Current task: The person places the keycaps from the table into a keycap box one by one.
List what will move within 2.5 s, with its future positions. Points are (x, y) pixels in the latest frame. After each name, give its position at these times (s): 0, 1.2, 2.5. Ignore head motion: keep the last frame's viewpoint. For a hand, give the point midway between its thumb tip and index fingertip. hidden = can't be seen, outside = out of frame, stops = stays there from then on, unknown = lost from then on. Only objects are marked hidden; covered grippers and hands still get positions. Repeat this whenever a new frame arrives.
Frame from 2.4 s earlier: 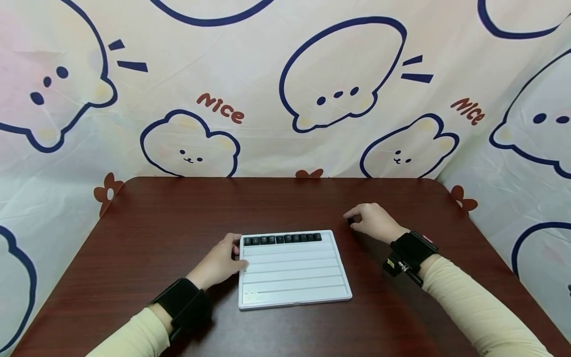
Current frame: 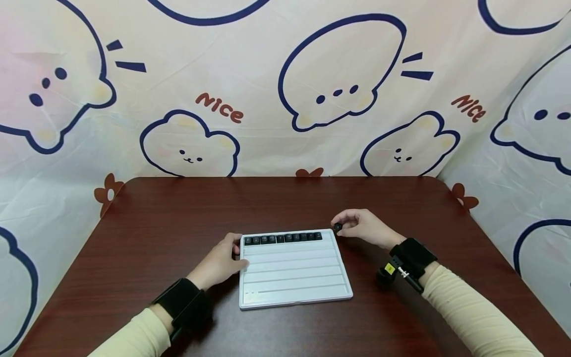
black keycap: (336, 227) (328, 233) (324, 235)
right hand: (345, 228) (337, 235) (337, 238)

